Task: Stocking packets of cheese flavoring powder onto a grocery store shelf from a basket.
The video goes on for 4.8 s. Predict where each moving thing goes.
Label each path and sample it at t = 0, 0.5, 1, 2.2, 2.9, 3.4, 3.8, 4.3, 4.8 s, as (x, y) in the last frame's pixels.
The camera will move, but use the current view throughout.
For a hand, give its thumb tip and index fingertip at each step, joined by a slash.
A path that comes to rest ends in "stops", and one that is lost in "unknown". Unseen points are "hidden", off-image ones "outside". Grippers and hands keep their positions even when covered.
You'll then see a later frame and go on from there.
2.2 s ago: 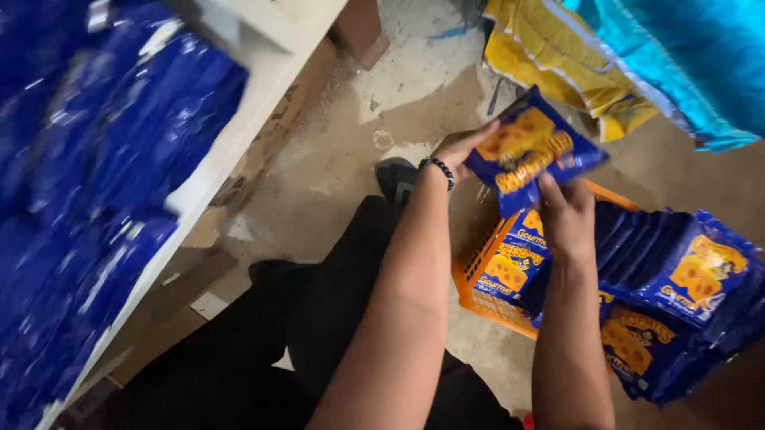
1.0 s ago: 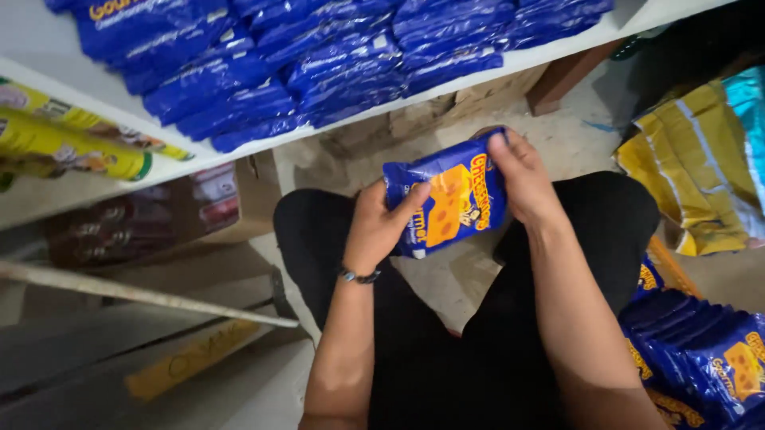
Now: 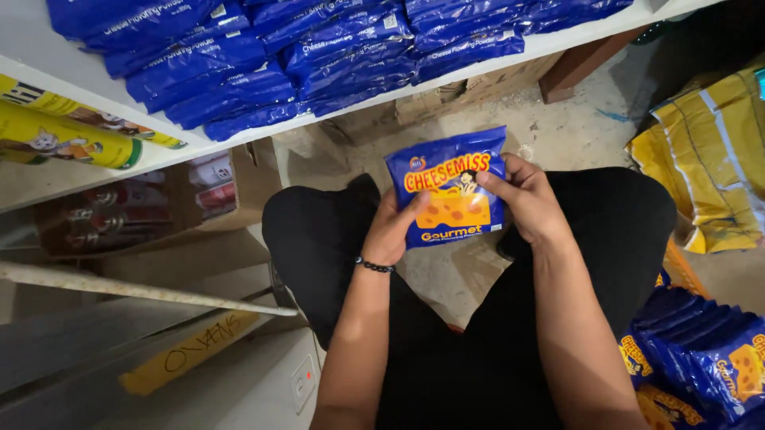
blue cheese powder packet: (448, 191) (458, 193) (429, 173) (451, 156) (320, 71) outside outside outside outside
left hand: (425, 197)/(430, 180) (416, 182)/(435, 175) (396, 179)/(403, 163) (422, 203)/(401, 162) (283, 171)/(226, 82) (123, 17)/outside outside outside outside
right hand: (481, 177)/(477, 171) (502, 154)/(485, 159) (482, 193)/(476, 180) (480, 165)/(484, 140) (405, 142)/(408, 35) outside outside outside outside

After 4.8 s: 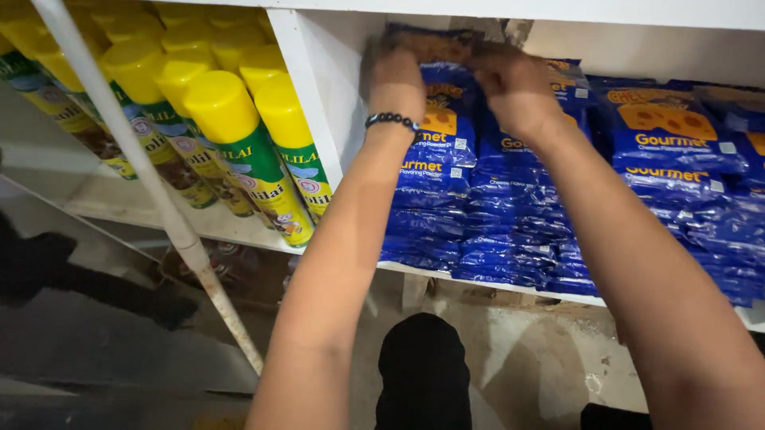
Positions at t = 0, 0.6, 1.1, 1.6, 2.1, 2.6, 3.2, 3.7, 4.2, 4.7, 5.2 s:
blue cheese powder packet: (435, 48) (439, 54) (443, 59) (420, 63) hidden hidden hidden hidden hidden hidden hidden
orange plastic basket of packets: outside outside outside outside outside outside outside outside outside outside (544, 395)
left hand: (406, 67)/(410, 66) (429, 55)/(423, 37) (455, 66)/(454, 41) (472, 62)/(463, 37) (596, 319)/(595, 314) outside outside outside outside (503, 428)/(488, 415) (498, 418)/(485, 408)
right hand: (481, 74)/(471, 62) (475, 90)/(463, 82) (477, 93)/(464, 70) (620, 305)/(614, 279) outside outside outside outside outside outside outside

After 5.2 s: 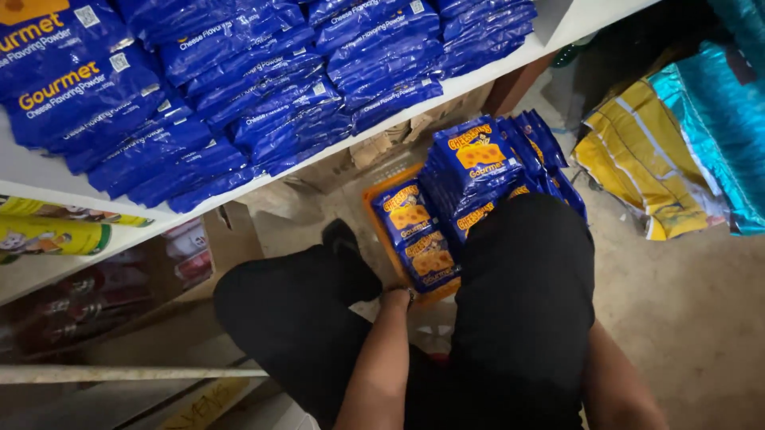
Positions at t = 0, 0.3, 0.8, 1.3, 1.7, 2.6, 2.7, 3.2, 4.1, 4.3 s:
blue cheese powder packet: (478, 153) (478, 153) (487, 160) (482, 148) (481, 165) (483, 152) (478, 152) (457, 137) (448, 145) (464, 123)
left hand: (422, 264)/(411, 263) (425, 240)/(416, 237) (472, 186)/(457, 171) (474, 164)/(453, 151) (472, 183)/(460, 181) (460, 155)/(466, 147) (455, 150)/(461, 140) (424, 136)/(437, 123) (408, 137)/(415, 116) (444, 174)/(423, 118)
right hand: (575, 228)/(578, 221) (632, 188)/(635, 186) (538, 155)/(540, 149) (499, 168)/(498, 151) (488, 194)/(485, 178) (509, 115)/(505, 110) (517, 101)/(504, 103) (488, 140)/(484, 121) (486, 123)/(470, 121) (503, 103)/(483, 102)

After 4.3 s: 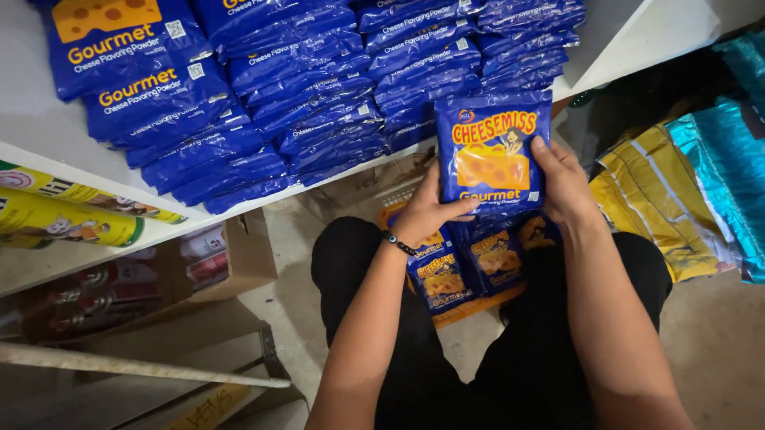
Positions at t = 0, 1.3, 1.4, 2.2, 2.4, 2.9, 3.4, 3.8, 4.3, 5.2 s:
blue cheese powder packet: (494, 155) (489, 152) (489, 152) (458, 93) (439, 5) outside outside outside outside outside
left hand: (474, 203)/(456, 149) (464, 196)/(445, 142) (464, 196)/(445, 142) (423, 161)/(394, 100) (400, 89)/(365, 13) (379, 1)/outside outside outside outside outside
right hand: (534, 141)/(514, 138) (504, 191)/(506, 146) (504, 191)/(506, 146) (504, 140)/(514, 89) (496, 66)/(513, 3) outside outside outside outside outside

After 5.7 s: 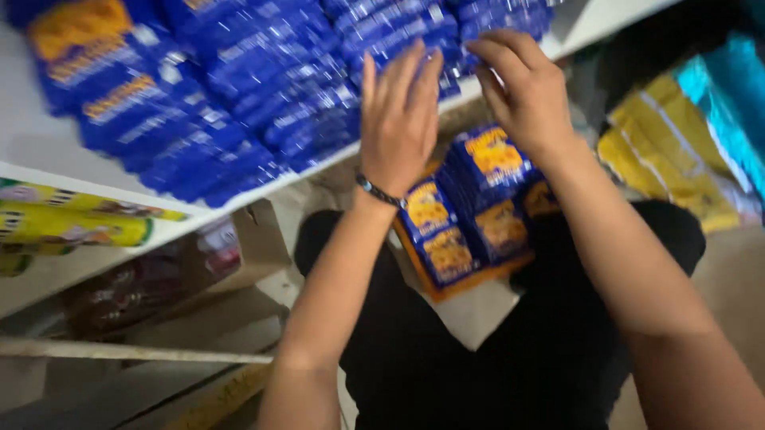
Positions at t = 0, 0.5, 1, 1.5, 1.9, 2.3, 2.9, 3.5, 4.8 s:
blue cheese powder packet: (494, 156) (494, 156) (489, 155) (488, 160) (471, 182) (466, 184) (495, 174) (478, 180) (478, 172)
left hand: (433, 90)/(434, 54) (477, 198)/(478, 197) (484, 193)/(488, 179) (479, 194)/(482, 186) (475, 193)/(469, 191) (443, 178)/(451, 176) (469, 192)/(475, 166) (456, 183)/(461, 173) (458, 194)/(456, 163)
right hand: (482, 73)/(475, 50) (522, 183)/(517, 176) (511, 204)/(498, 173) (508, 196)/(496, 173) (509, 192)/(494, 176) (502, 192)/(485, 176) (524, 178)/(518, 150) (503, 166)/(496, 153) (520, 140)/(504, 139)

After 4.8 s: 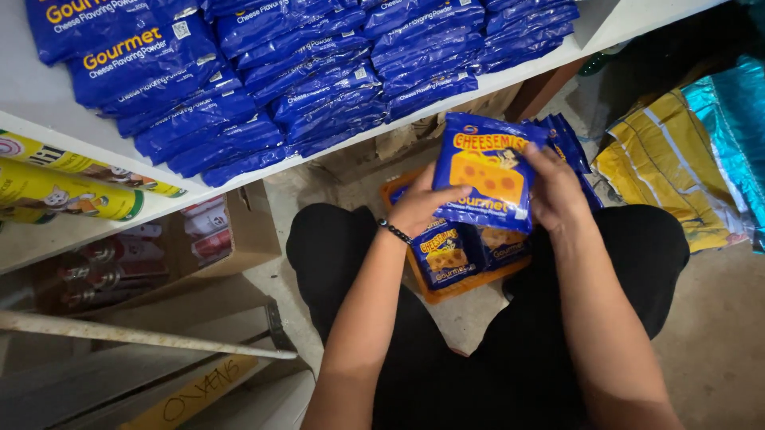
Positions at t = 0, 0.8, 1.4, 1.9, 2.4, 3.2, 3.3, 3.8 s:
blue cheese powder packet: (489, 172) (480, 159) (452, 143) (377, 61) outside outside outside outside
left hand: (467, 192)/(467, 161) (452, 182)/(448, 144) (412, 176)/(411, 130) (337, 115)/(314, 50) outside outside outside outside
right hand: (535, 143)/(518, 141) (504, 182)/(498, 169) (484, 198)/(485, 137) (445, 116)/(441, 33) outside outside outside outside

